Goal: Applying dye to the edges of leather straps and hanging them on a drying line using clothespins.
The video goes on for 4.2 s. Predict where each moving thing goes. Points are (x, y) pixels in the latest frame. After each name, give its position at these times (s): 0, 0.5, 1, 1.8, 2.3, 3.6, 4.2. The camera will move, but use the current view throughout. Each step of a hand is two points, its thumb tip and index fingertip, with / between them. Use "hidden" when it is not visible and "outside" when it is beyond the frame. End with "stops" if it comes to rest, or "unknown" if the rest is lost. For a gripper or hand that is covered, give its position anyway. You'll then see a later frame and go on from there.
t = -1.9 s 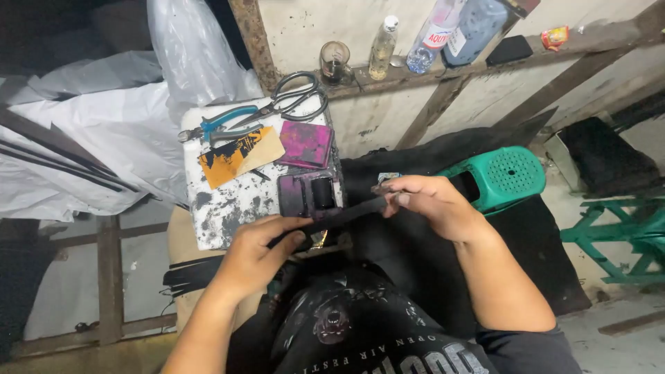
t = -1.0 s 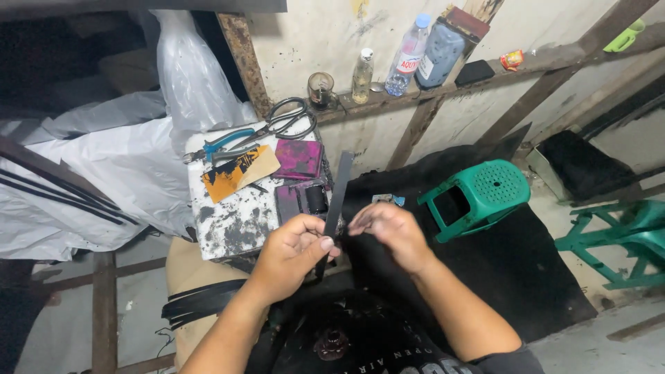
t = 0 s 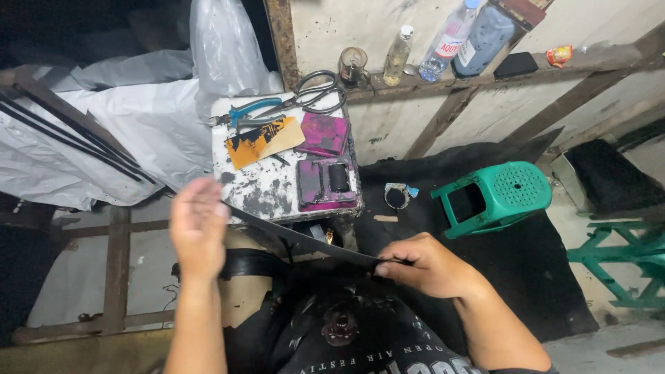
long black leather strap: (281, 232) (282, 213) (271, 173) (314, 165) (297, 171) (314, 170) (258, 170)
left hand: (222, 205)/(205, 181) (248, 218)/(251, 206) (188, 168)/(187, 157) (270, 165)/(274, 155) (262, 169)/(267, 160) (276, 163)/(277, 161) (211, 164)/(211, 166)
right hand: (379, 271)/(379, 274) (399, 232)/(398, 233) (447, 204)/(445, 201) (409, 173)/(406, 175) (368, 185)/(370, 184) (346, 172)/(343, 167) (332, 176)/(335, 168)

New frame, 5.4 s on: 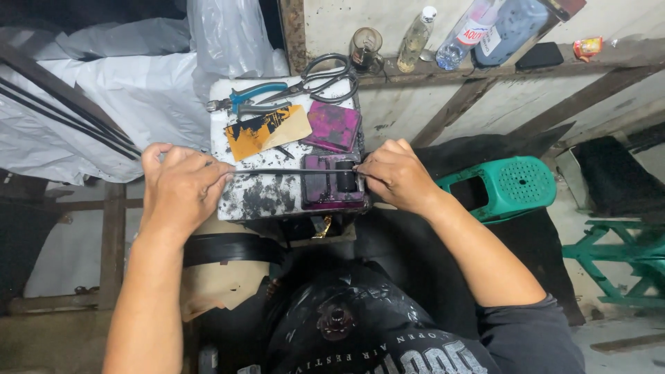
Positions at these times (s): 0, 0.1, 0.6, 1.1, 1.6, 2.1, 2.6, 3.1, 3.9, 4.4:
long black leather strap: (275, 171) (277, 171) (307, 170) (337, 170) (361, 169) (372, 168) (365, 170) (313, 171) (297, 179) (321, 179)
left hand: (228, 174)/(230, 174) (233, 175)/(236, 174) (261, 173)/(265, 173) (292, 172)/(295, 174) (321, 173)/(323, 173) (343, 171)/(345, 171) (353, 171)/(356, 167) (281, 175)/(285, 166) (263, 178)/(262, 179) (288, 179)/(288, 180)
right hand: (362, 170)/(360, 171) (365, 171)/(365, 171) (391, 170)/(393, 170) (421, 169)/(421, 171) (447, 168)/(448, 170) (464, 166)/(465, 166) (386, 171)/(381, 167) (367, 170)/(359, 168) (359, 178)/(351, 178) (384, 181)/(376, 178)

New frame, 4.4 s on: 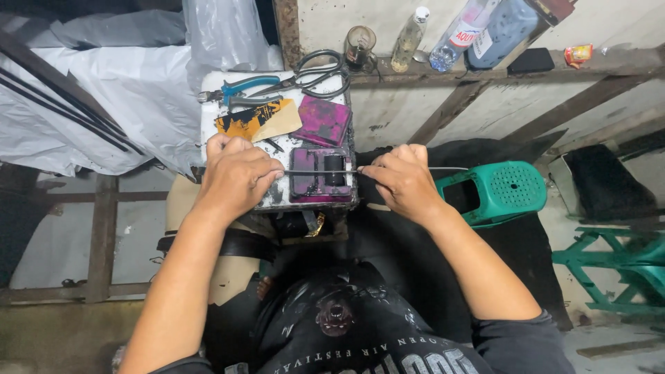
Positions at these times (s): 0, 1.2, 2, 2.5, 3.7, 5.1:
long black leather strap: (312, 172) (367, 173) (332, 172) (277, 170) (331, 173) (381, 179)
left hand: (279, 171)/(279, 172) (339, 173)/(339, 173) (304, 171)/(309, 165) (236, 172)/(237, 170) (287, 171)/(288, 172) (367, 175)/(364, 174)
right hand: (374, 176)/(366, 173) (431, 178)/(422, 177) (381, 171)/(377, 173) (357, 174)/(346, 170) (399, 179)/(389, 174) (403, 176)/(395, 176)

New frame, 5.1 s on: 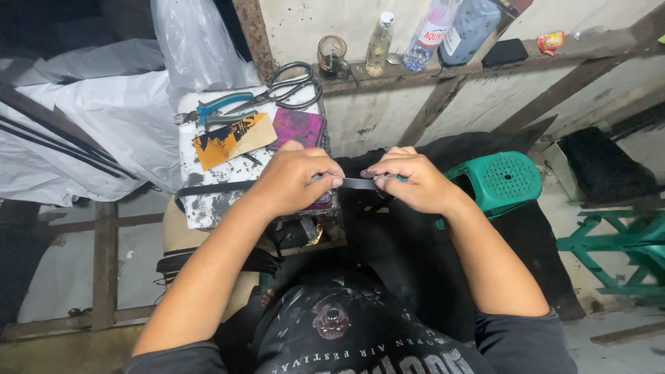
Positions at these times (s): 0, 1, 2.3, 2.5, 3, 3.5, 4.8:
long black leather strap: (355, 183) (262, 183) (330, 178) (342, 178) (359, 176) (361, 183) (261, 179)
left hand: (341, 181)/(339, 180) (211, 190)/(212, 189) (283, 182)/(282, 183) (295, 180)/(295, 181) (313, 181)/(313, 180) (339, 180)/(338, 177) (204, 187)/(203, 186)
right hand: (378, 178)/(369, 178) (329, 179)/(320, 178) (392, 175)/(383, 175) (406, 174)/(395, 175) (421, 174)/(414, 175) (390, 178)/(381, 180) (330, 175)/(317, 171)

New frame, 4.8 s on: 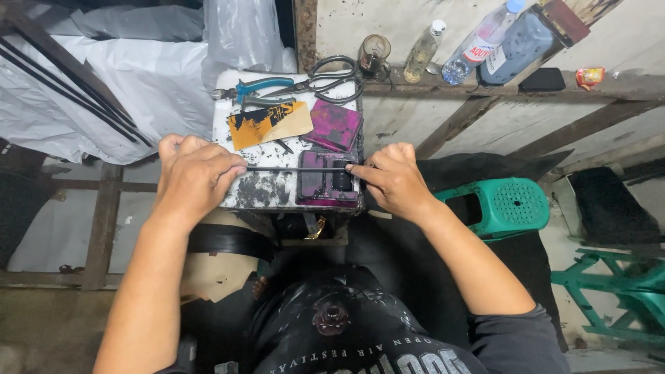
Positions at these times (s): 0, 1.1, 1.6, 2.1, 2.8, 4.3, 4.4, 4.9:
long black leather strap: (298, 169) (356, 172) (386, 174) (404, 174) (399, 181) (309, 172) (315, 172) (351, 174)
left hand: (241, 168)/(241, 167) (303, 167)/(305, 168) (333, 169)/(335, 169) (352, 172)/(351, 170) (382, 172)/(377, 171) (243, 170)/(246, 170) (248, 170)/(250, 168) (283, 174)/(286, 174)
right hand: (365, 176)/(354, 170) (416, 180)/(407, 176) (445, 180)/(434, 179) (452, 184)/(449, 180) (418, 184)/(413, 180) (379, 176)/(369, 173) (383, 179)/(375, 174) (413, 182)/(406, 180)

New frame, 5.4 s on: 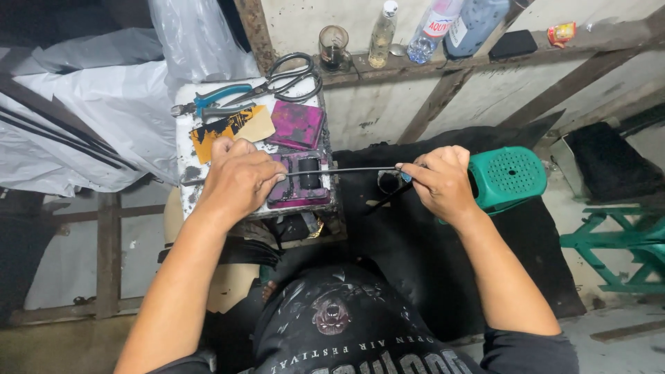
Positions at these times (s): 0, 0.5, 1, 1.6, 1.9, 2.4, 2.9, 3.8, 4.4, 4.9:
long black leather strap: (353, 169) (373, 169) (389, 168) (343, 165) (305, 168) (266, 175) (287, 174) (368, 166) (402, 165) (430, 165)
left hand: (281, 174)/(282, 176) (304, 175)/(303, 173) (330, 165)/(331, 164) (268, 166)/(277, 163) (221, 177)/(224, 172) (192, 184)/(194, 181) (217, 181)/(219, 181) (296, 171)/(296, 171) (332, 171)/(331, 171) (359, 172)/(362, 169)
right hand: (411, 169)/(402, 169) (423, 170)/(420, 167) (432, 165)/(421, 167) (386, 163)/(382, 163) (359, 165)/(357, 162) (331, 169)/(322, 167) (350, 169)/(342, 167) (422, 162)/(413, 163) (459, 162)/(451, 163) (488, 161)/(484, 158)

